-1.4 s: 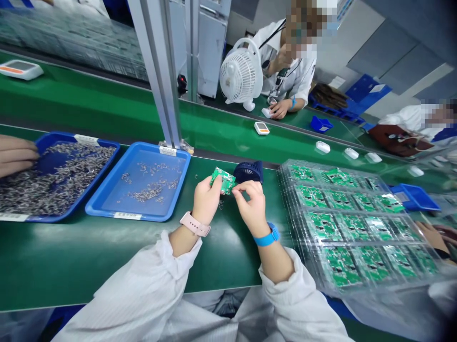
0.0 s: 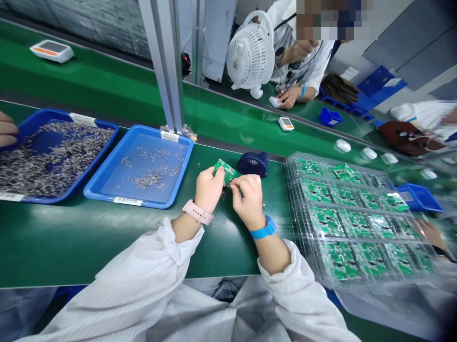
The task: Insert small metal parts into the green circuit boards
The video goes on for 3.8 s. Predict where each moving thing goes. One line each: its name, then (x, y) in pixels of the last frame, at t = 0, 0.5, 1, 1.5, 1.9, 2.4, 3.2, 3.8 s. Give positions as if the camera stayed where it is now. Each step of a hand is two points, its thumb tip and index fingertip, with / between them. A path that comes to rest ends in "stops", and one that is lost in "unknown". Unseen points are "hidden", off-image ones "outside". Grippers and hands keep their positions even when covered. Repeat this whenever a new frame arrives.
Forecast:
green circuit board: (225, 173) (225, 171) (221, 166) (220, 165) (219, 165) (219, 165) (220, 166) (227, 171)
small metal part: hidden hidden (257, 187) (258, 186) (262, 178) (257, 188) (237, 181) (239, 179)
left hand: (222, 168)/(223, 182) (222, 165)/(222, 180) (216, 161)/(214, 172) (215, 159)/(211, 170) (215, 159)/(213, 170) (216, 159)/(213, 169) (218, 160)/(214, 171) (223, 165)/(223, 179)
right hand: (235, 184)/(230, 188) (234, 183)/(230, 185) (266, 187)/(262, 184) (262, 190)/(260, 188) (265, 184)/(262, 185) (262, 189)/(258, 189) (241, 184)/(236, 184) (240, 182)/(238, 178)

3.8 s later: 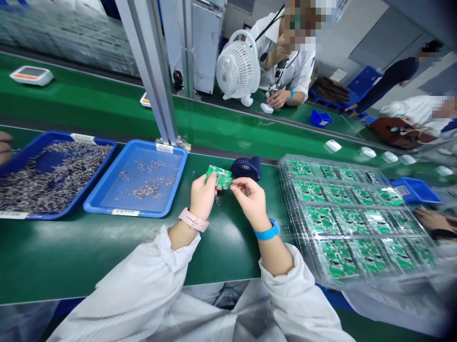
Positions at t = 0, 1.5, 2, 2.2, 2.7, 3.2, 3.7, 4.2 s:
green circuit board: (219, 178) (218, 179) (218, 180) (218, 181) (236, 181) (381, 241) (341, 174) (380, 181)
left hand: (215, 171)/(216, 185) (218, 174)/(219, 188) (218, 176)/(219, 190) (218, 176)/(219, 190) (229, 178)/(226, 192) (236, 182)/(246, 191) (236, 184)/(241, 185) (237, 186)/(238, 184)
right hand: (232, 187)/(231, 183) (234, 189)/(229, 192) (233, 191)/(228, 194) (233, 193)/(228, 194) (238, 199)/(233, 198) (351, 243)/(340, 242) (342, 172)/(341, 173) (332, 227)/(326, 220)

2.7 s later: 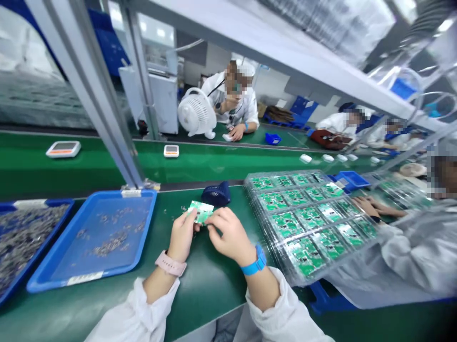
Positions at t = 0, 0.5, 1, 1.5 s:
green circuit board: (201, 212) (297, 232) (290, 183) (307, 185)
left hand: (199, 209)/(199, 222) (205, 211)/(218, 216) (206, 213)/(212, 213) (206, 215)/(209, 212)
right hand: (209, 227)/(205, 227) (295, 239)/(291, 241) (292, 181)/(292, 181) (288, 230)/(284, 225)

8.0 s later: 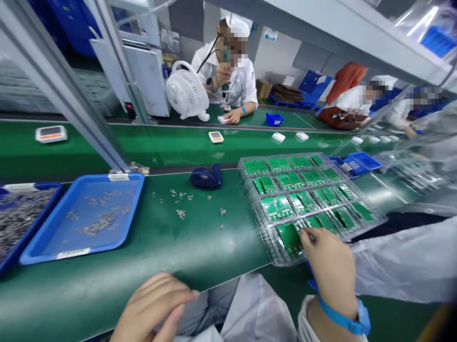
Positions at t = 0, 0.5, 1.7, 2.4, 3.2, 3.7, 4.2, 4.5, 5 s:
green circuit board: (290, 238) (186, 197) (196, 201) (187, 196) (160, 181) (162, 183) (167, 185) (171, 185) (180, 201)
small metal part: hidden hidden hidden hidden hidden hidden (190, 210) (192, 196) (193, 191)
left hand: (180, 299)/(193, 293) (181, 187)/(189, 202) (175, 200)/(179, 189) (173, 192)/(172, 203) (147, 182)/(149, 191) (150, 183)/(152, 192) (155, 185)/(159, 194) (163, 188)/(166, 201) (183, 201)/(185, 197)
right hand: (306, 231)/(305, 232) (189, 198)/(182, 195) (194, 191)/(198, 181) (191, 193)/(191, 185) (189, 207)/(182, 203) (193, 205)/(189, 204) (192, 208)/(191, 209) (193, 196)/(194, 197) (194, 192)/(194, 191)

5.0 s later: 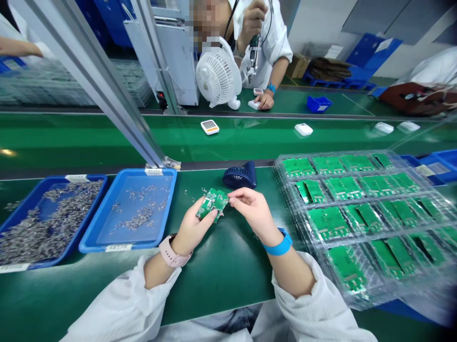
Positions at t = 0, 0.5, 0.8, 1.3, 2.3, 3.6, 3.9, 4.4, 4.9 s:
green circuit board: (213, 203) (217, 209) (218, 210) (219, 211) (219, 214) (213, 208) (214, 209) (216, 211) (218, 213)
left hand: (218, 208)/(219, 201) (219, 214)/(222, 211) (221, 216)/(223, 213) (223, 218)/(224, 216) (225, 220)/(221, 213) (218, 214)/(213, 206) (218, 215)/(215, 208) (221, 217)/(219, 213) (222, 218)/(221, 215)
right hand: (230, 199)/(229, 197) (233, 201)/(241, 193) (233, 201)/(240, 193) (233, 199)/(239, 194) (230, 200)/(233, 196) (228, 199)/(224, 201) (229, 199)/(228, 205) stops

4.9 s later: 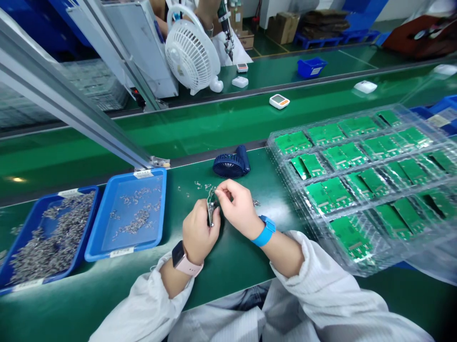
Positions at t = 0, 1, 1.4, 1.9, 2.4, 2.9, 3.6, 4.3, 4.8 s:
green circuit board: (211, 204) (209, 202) (207, 202) (208, 202) (210, 203) (213, 204) (214, 204) (211, 198) (200, 195)
left hand: (216, 208)/(215, 206) (213, 207)/(209, 203) (214, 209)/(210, 205) (215, 209)/(211, 199) (217, 209)/(213, 202) (218, 210)/(217, 205) (220, 209)/(217, 205) (214, 205)/(214, 203) (204, 199)/(203, 199)
right hand: (219, 190)/(219, 196) (221, 191)/(224, 201) (221, 191)/(225, 202) (219, 193)/(225, 202) (220, 193)/(227, 201) (222, 193)/(229, 200) (220, 192)/(225, 201) (245, 177)/(245, 184) (257, 204)/(254, 199)

